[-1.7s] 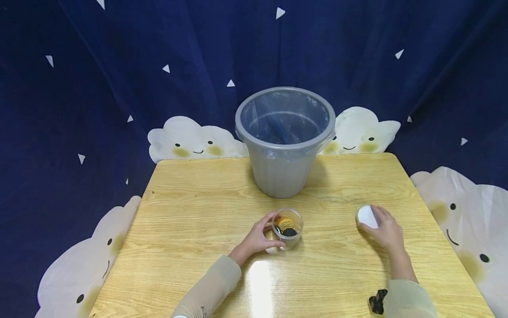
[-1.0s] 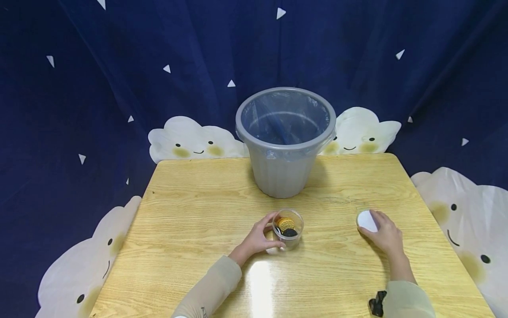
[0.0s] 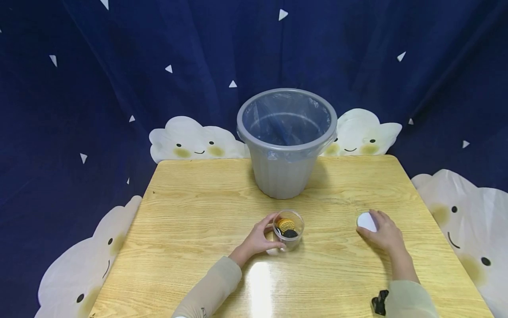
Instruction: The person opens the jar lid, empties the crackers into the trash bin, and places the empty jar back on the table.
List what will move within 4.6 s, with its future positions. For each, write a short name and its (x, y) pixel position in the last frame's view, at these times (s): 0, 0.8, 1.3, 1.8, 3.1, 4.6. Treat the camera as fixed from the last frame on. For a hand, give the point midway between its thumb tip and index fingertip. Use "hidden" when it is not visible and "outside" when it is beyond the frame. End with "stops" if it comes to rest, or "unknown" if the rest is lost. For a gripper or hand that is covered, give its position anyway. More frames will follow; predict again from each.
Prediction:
right hand: (366, 218) (371, 182) (368, 158) (362, 141) (338, 110) (330, 107)

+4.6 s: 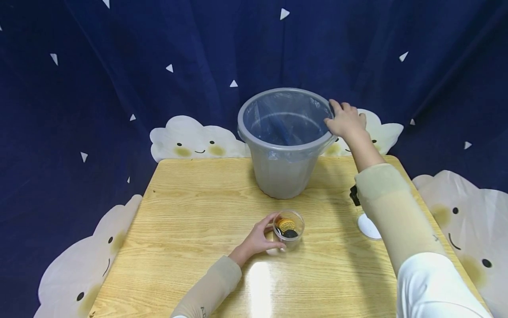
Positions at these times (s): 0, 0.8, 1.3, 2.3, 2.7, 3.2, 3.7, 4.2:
clear plastic jar: (288, 230) (288, 229) (288, 230) (288, 229) (286, 229) (279, 222) (268, 215) (256, 204)
bunch of yellow and dark crackers: (287, 229) (287, 229) (287, 229) (286, 229) (285, 229) (277, 222) (268, 215) (254, 205)
left hand: (285, 229) (285, 230) (286, 230) (289, 230) (289, 230) (280, 223) (271, 215) (259, 203)

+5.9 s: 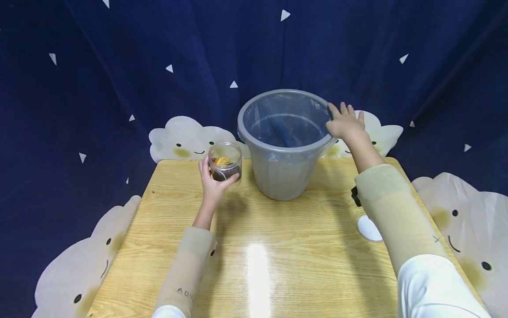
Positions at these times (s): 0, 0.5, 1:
clear plastic jar: (225, 163) (220, 146) (219, 135)
bunch of yellow and dark crackers: (224, 166) (218, 150) (217, 140)
left hand: (228, 163) (223, 148) (221, 137)

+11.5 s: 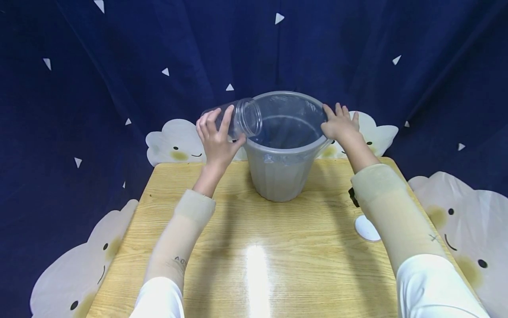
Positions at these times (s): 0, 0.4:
clear plastic jar: (236, 119) (236, 131)
left hand: (240, 120) (239, 133)

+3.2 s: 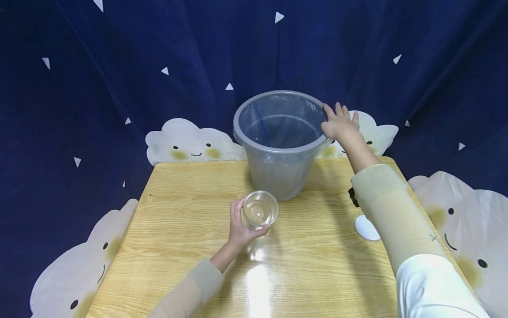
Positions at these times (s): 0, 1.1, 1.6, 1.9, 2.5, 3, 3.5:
clear plastic jar: (260, 211) (266, 229) (268, 233) stops
left hand: (261, 213) (269, 229) (270, 233) stops

